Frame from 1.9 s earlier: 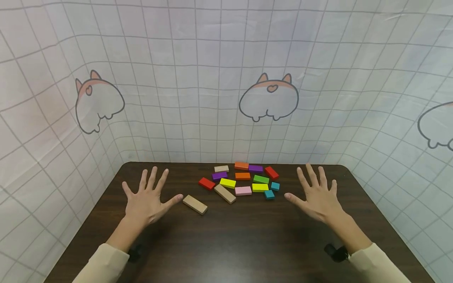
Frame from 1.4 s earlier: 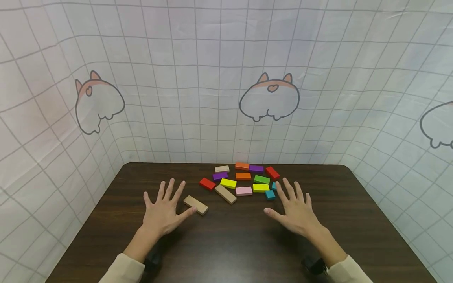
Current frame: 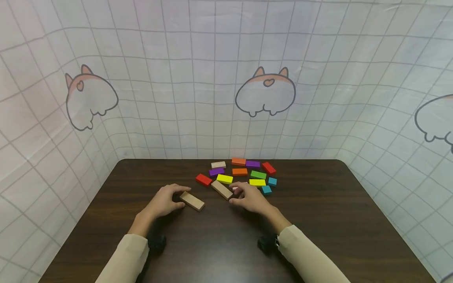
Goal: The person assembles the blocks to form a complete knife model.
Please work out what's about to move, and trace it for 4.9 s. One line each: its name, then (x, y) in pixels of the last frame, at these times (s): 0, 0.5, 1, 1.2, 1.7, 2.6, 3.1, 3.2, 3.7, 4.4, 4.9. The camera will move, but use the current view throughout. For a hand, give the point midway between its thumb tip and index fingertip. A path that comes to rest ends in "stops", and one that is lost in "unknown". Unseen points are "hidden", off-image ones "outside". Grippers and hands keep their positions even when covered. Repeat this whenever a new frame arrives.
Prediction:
long plain wooden block: (222, 189) (222, 190) (223, 191) (224, 193) (226, 198) (225, 199) (222, 198) stops

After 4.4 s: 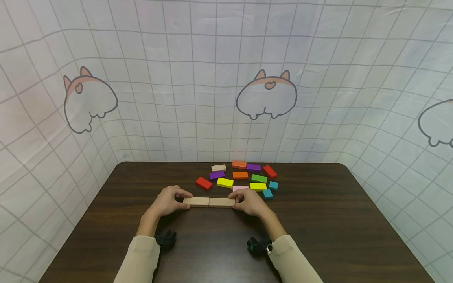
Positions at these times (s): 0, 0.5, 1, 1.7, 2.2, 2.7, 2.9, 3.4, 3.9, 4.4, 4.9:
pink block: (240, 189) (240, 189) (240, 189) (240, 189) (241, 191) (245, 197) (246, 200) (244, 202) stops
right hand: (230, 201) (229, 200) (238, 189) (242, 187) (240, 189) (244, 195) (245, 199) (243, 201) stops

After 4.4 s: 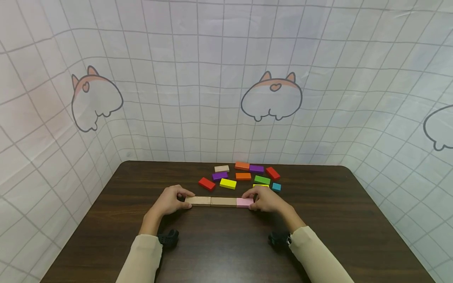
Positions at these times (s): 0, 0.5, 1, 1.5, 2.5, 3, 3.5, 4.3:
yellow block: (261, 187) (261, 187) (261, 187) (261, 187) (259, 189) (262, 185) (271, 197) (269, 206)
right hand: (244, 201) (243, 201) (246, 197) (264, 183) (259, 187) (263, 184) (271, 195) (268, 204)

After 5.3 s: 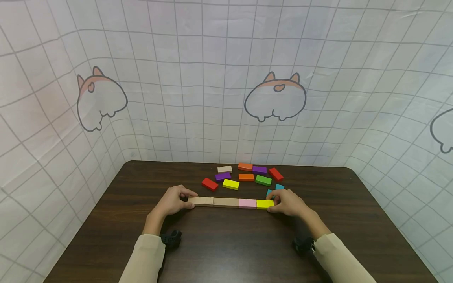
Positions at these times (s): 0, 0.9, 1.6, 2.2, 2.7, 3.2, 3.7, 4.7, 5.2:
red block: (276, 174) (276, 174) (276, 174) (276, 174) (276, 174) (276, 175) (278, 175) (289, 182) (289, 200)
right hand: (265, 203) (265, 202) (274, 181) (275, 175) (276, 174) (277, 175) (277, 175) (289, 182) (290, 197)

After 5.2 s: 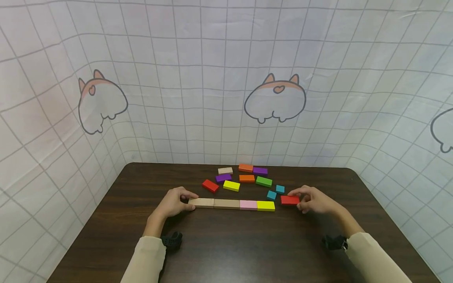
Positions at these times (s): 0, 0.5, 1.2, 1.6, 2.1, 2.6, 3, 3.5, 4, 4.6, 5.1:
red block: (290, 200) (286, 207) stops
yellow block: (231, 186) (231, 186) (231, 186) (231, 186) (231, 186) (231, 186) (231, 186) (231, 186) (236, 188) (244, 192) (243, 207)
right hand: (290, 198) (285, 204) (283, 204) (282, 204) (270, 187) (245, 183) (235, 184) (232, 185) (236, 186) (245, 191) (244, 205)

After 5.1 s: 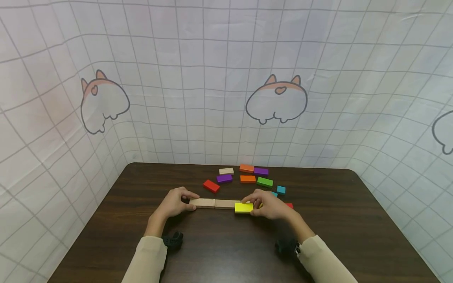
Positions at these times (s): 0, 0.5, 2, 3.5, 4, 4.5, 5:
yellow block: (244, 208) (240, 214) (235, 213) stops
right hand: (245, 205) (241, 211) (239, 211) (243, 203) (263, 184) (266, 179) (265, 180)

